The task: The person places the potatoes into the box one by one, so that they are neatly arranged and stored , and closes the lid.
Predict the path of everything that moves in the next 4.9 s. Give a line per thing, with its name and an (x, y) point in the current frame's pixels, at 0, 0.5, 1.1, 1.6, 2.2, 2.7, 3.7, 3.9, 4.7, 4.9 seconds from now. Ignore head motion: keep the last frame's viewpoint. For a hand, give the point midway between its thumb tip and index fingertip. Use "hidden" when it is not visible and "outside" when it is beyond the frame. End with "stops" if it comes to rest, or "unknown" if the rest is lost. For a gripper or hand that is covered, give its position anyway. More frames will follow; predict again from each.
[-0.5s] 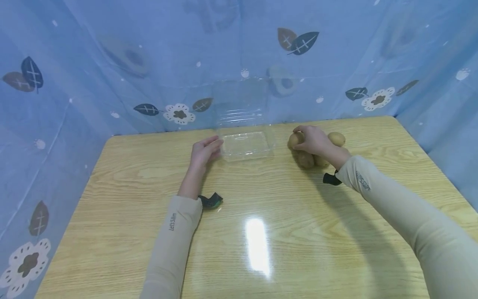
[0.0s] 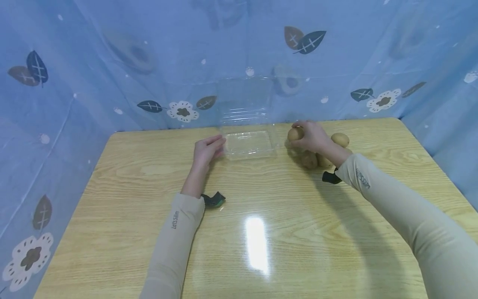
large round potato: (295, 135) (276, 124) (244, 128) (235, 135) stops
right hand: (295, 135) (275, 124) (243, 130) (233, 136) (229, 133) (231, 134) (289, 129) (305, 130) (315, 140) (315, 140)

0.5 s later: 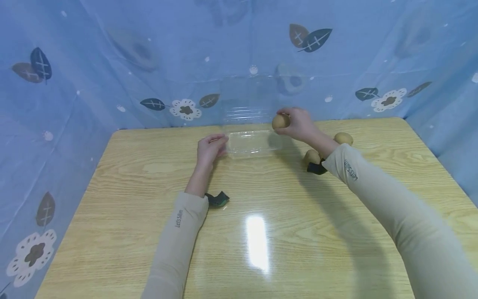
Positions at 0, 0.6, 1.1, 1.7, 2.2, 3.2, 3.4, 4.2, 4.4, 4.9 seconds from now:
large round potato: (280, 123) (247, 127) (238, 134) stops
small potato: (324, 142) (324, 142) (324, 142) (324, 142) (324, 142) hidden hidden (320, 141) (320, 142) (318, 134)
right hand: (279, 123) (246, 128) (236, 135) (232, 132) (234, 133) (293, 128) (308, 129) (319, 140) (318, 140) (316, 134)

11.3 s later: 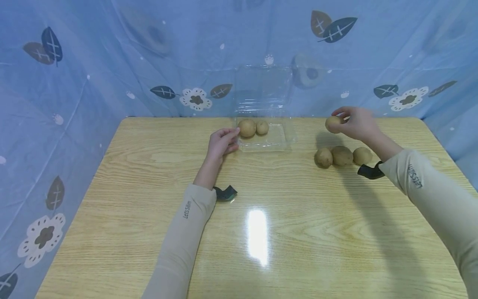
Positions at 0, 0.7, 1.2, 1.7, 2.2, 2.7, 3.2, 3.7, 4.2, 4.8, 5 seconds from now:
oval potato: (335, 124) (279, 122) (272, 125) (273, 126) stops
small darker potato: (323, 158) (323, 158) (323, 158) (323, 158) (323, 158) (323, 158) (323, 158) (323, 158) (321, 157) (318, 152) (313, 144)
right hand: (332, 120) (278, 120) (273, 124) (273, 123) (272, 123) (289, 126) (323, 139) (321, 154) (318, 161) (315, 157) (312, 147)

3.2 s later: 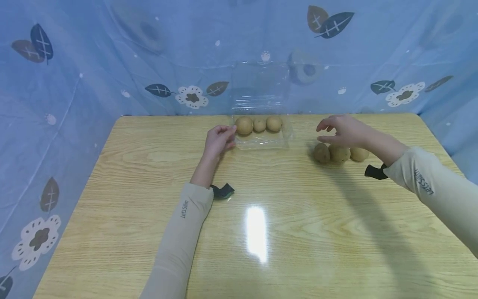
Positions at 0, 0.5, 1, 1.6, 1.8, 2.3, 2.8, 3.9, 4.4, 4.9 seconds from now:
small darker potato: (321, 154) (321, 154) (318, 154) (315, 149) (311, 142) (283, 132) (249, 131) (243, 136) stops
right hand: (320, 136) (319, 151) (316, 158) (313, 154) (310, 144) (280, 134) (245, 132) (241, 132) (246, 129) (266, 127)

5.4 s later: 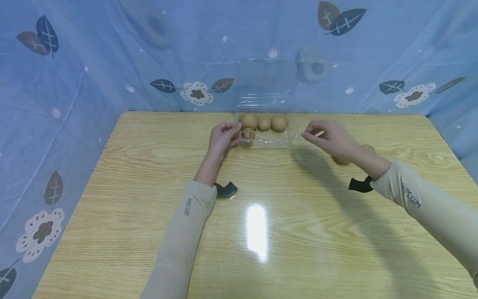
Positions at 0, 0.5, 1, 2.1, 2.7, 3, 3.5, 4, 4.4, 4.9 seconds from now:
large yellowish potato: (341, 158) (341, 158) (344, 153) (343, 153) (341, 151) (338, 144) (299, 134) (275, 125) (265, 129) (262, 131)
right hand: (306, 137) (341, 153) (345, 153) (341, 152) (338, 151) (332, 144) (294, 134) (270, 123) (261, 129) (260, 131)

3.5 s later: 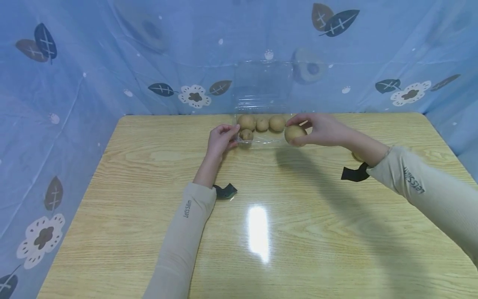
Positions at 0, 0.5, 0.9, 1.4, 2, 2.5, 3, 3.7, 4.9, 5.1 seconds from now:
large yellowish potato: (296, 135) (272, 126) (262, 130) (260, 132) (261, 133) stops
medium round potato: (358, 156) (358, 156) (358, 156) (358, 156) (358, 156) (358, 156) (358, 156) (358, 156) (354, 152) (345, 151)
right hand: (291, 134) (268, 124) (259, 130) (258, 132) (260, 129) (276, 122) (306, 124) (343, 135) (351, 152) (342, 149)

